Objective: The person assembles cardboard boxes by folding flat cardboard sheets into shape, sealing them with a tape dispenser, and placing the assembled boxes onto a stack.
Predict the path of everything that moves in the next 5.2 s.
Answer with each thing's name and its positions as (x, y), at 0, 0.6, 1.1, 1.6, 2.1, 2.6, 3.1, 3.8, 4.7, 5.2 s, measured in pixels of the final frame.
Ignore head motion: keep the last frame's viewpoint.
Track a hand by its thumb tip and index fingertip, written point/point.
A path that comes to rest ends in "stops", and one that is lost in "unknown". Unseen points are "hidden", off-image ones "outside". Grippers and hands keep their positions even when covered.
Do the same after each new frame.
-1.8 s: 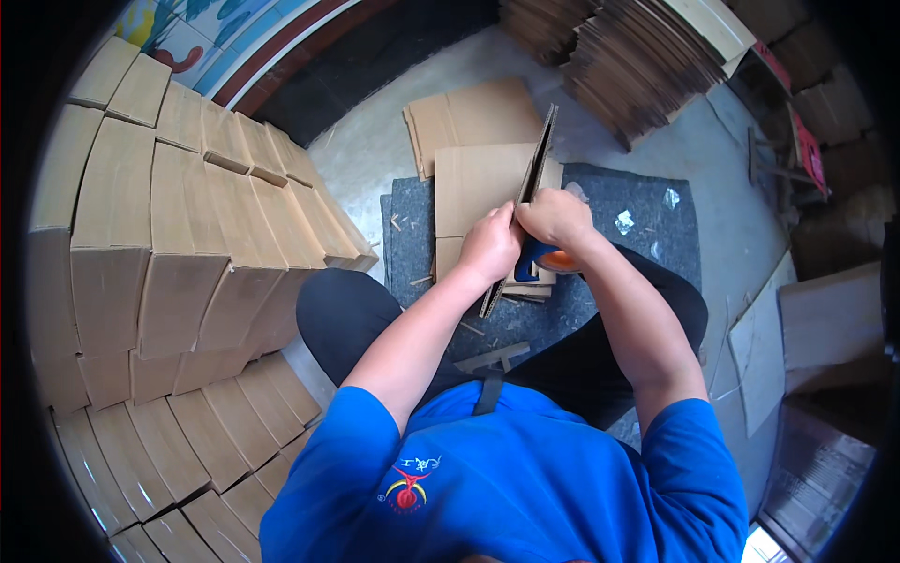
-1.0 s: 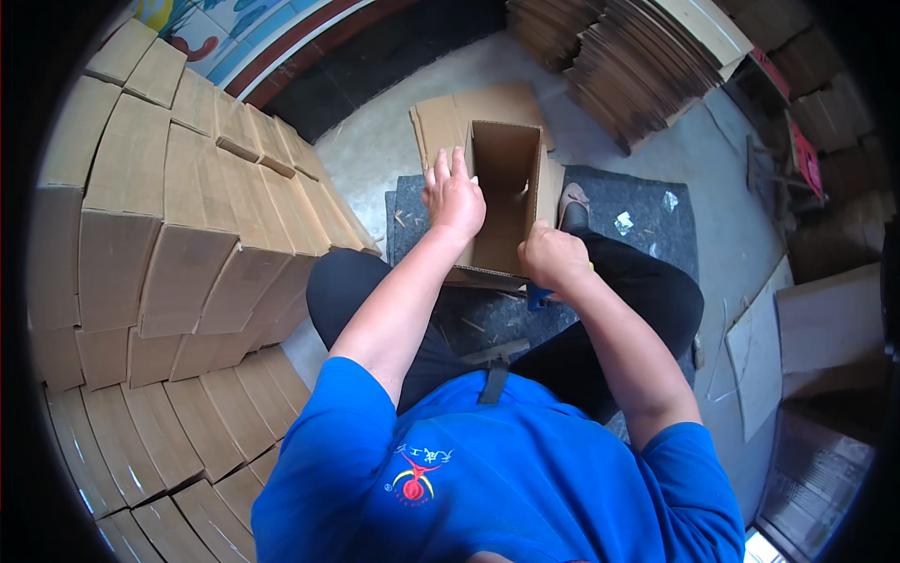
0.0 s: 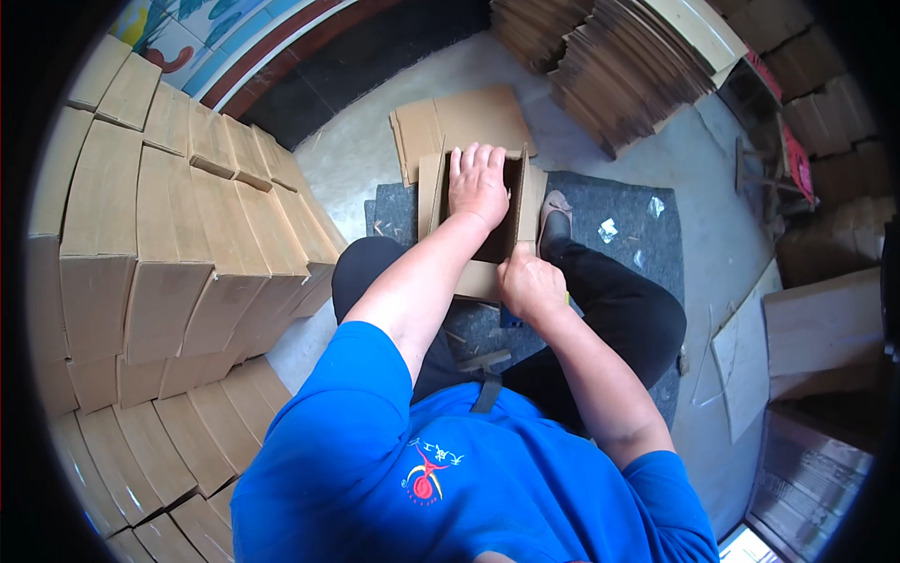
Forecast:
brown cardboard box: (491, 228) (475, 225) (487, 218) (493, 220) (481, 226) (483, 226) (481, 230) (481, 230) (439, 206) (439, 206)
blue and orange tape dispenser: (541, 307) (543, 299) (540, 310) (550, 219) (531, 213) (539, 206) (532, 207) (532, 204) (568, 189) (551, 178)
left hand: (490, 183)/(496, 151) (466, 206)/(432, 171) (492, 216)/(475, 182) (492, 217)/(481, 184) (486, 227)/(474, 190) (456, 227)/(479, 192) (457, 233)/(472, 202) (481, 173)/(477, 153) (508, 169)/(524, 176) (427, 164)/(428, 169)
right hand: (504, 262)/(519, 263) (496, 264)/(518, 229) (478, 305)/(496, 251) (519, 183)/(540, 161) (490, 181)/(495, 156) (495, 185)/(504, 173) (490, 181)/(497, 163) (495, 181)/(499, 155) (597, 180)/(595, 167) (566, 165)/(571, 161)

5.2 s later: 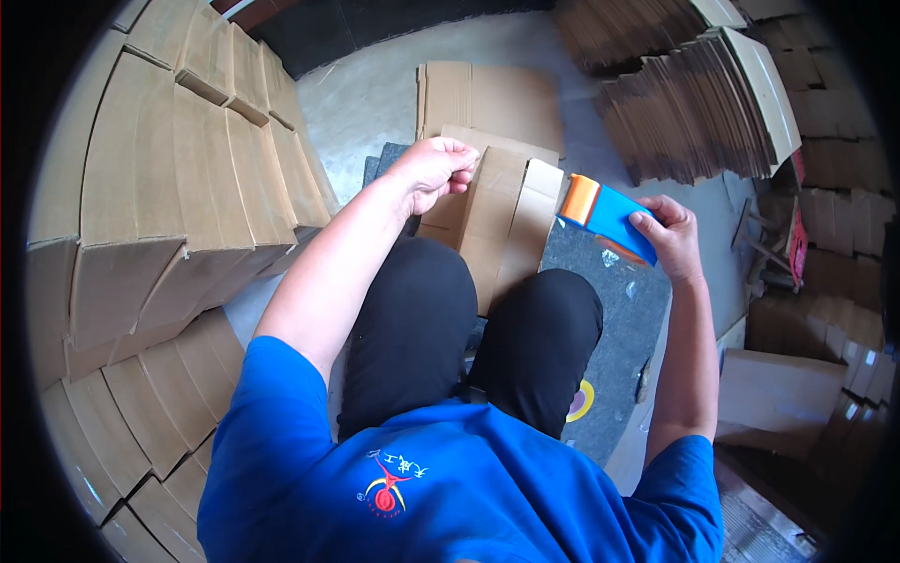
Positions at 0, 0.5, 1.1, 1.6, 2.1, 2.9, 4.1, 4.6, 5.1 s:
brown cardboard box: (506, 225) (500, 223) (506, 225) (506, 229) (506, 232) (500, 240) (485, 216) (486, 215) (514, 227)
blue and orange tape dispenser: (609, 218) (576, 198) (576, 201) (578, 201) (625, 215) (557, 220) (603, 238) (570, 251) (676, 270)
left hand: (478, 152)/(476, 157) (474, 164)/(476, 170) (546, 161)/(540, 165) (566, 175)/(564, 185) (564, 177)/(562, 184) (533, 99)/(540, 116) (499, 164)/(470, 142) (490, 164)/(488, 158) (572, 191)/(591, 212)
right hand: (632, 213)/(633, 208) (596, 193)/(597, 189) (593, 196)/(596, 194) (595, 198)/(598, 195) (637, 208)/(640, 208) (555, 223)/(563, 216) (577, 225)/(584, 185) (536, 241)/(536, 224) (706, 260)/(699, 247)

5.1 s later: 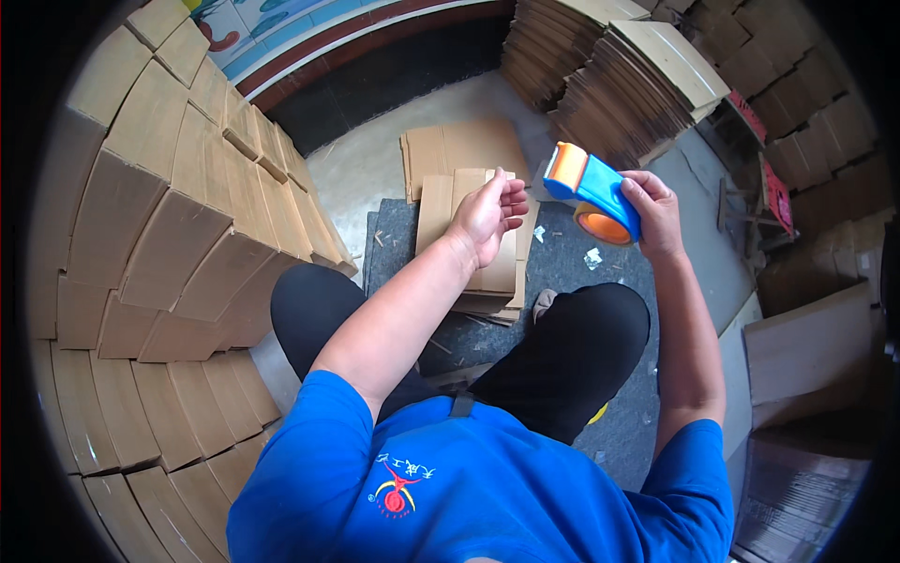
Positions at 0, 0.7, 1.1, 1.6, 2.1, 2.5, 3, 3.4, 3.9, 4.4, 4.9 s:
brown cardboard box: (489, 236) (489, 236) (489, 236) (487, 239) (481, 232) (481, 233) (483, 241) (475, 250) stops
blue and orange tape dispenser: (593, 193) (502, 245) (531, 268) (525, 273) (519, 273) (511, 278) (502, 297) (475, 309) stops
left hand: (497, 169)/(524, 186) (460, 228)/(463, 227) (443, 259)/(442, 263) (443, 277)/(426, 282) (488, 290)/(482, 252) (483, 294)/(486, 259) (461, 297)/(477, 254) (445, 305)/(425, 285) (439, 302)/(437, 299) (438, 295)/(442, 302) (439, 297)/(432, 298)
right hand: (623, 181)/(617, 178) (531, 232)/(538, 223) (549, 260)/(553, 254) (543, 266)/(548, 261) (527, 288)/(528, 250) (506, 302)/(528, 238) (500, 289)/(500, 258) (475, 265)/(460, 238) (465, 269)/(457, 241) (463, 267)/(457, 238) (460, 267)/(440, 236)

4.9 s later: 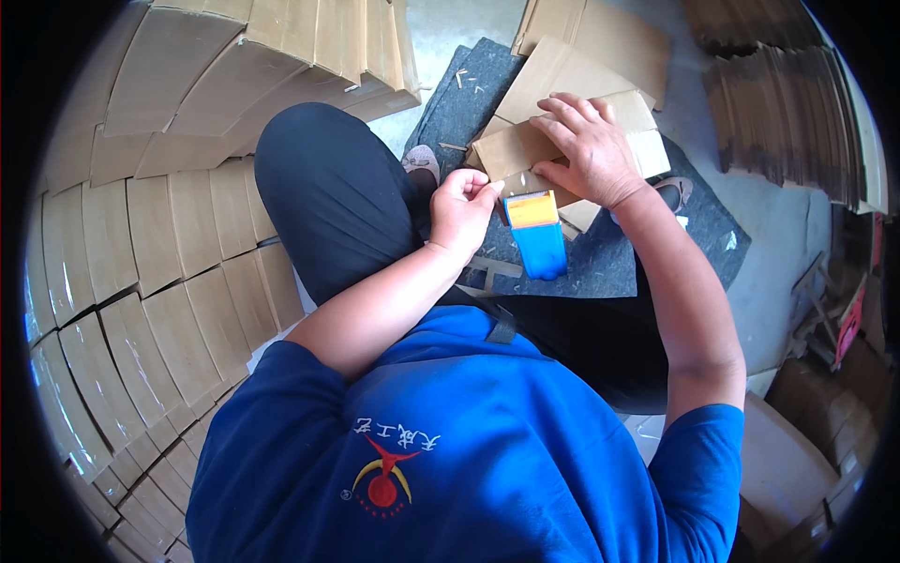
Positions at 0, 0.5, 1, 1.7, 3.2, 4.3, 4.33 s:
brown cardboard box: (567, 149) (565, 155) (567, 158) (566, 162) (592, 110) (588, 133) (589, 133)
blue and orange tape dispenser: (536, 234) (536, 234) (536, 234) (536, 234) (568, 174) (565, 212) (564, 212)
left hand: (500, 182)/(492, 179) (500, 183)/(497, 186) (503, 183)/(498, 190) (504, 187)/(493, 181) (543, 175)/(556, 103) (519, 202)/(563, 131) (517, 198)/(563, 130)
right hand: (544, 163)/(537, 115) (541, 160)/(527, 114) (543, 158)/(525, 113) (550, 169)/(516, 127) (584, 190)/(580, 195) (568, 212)/(585, 230) (569, 210)/(585, 228)

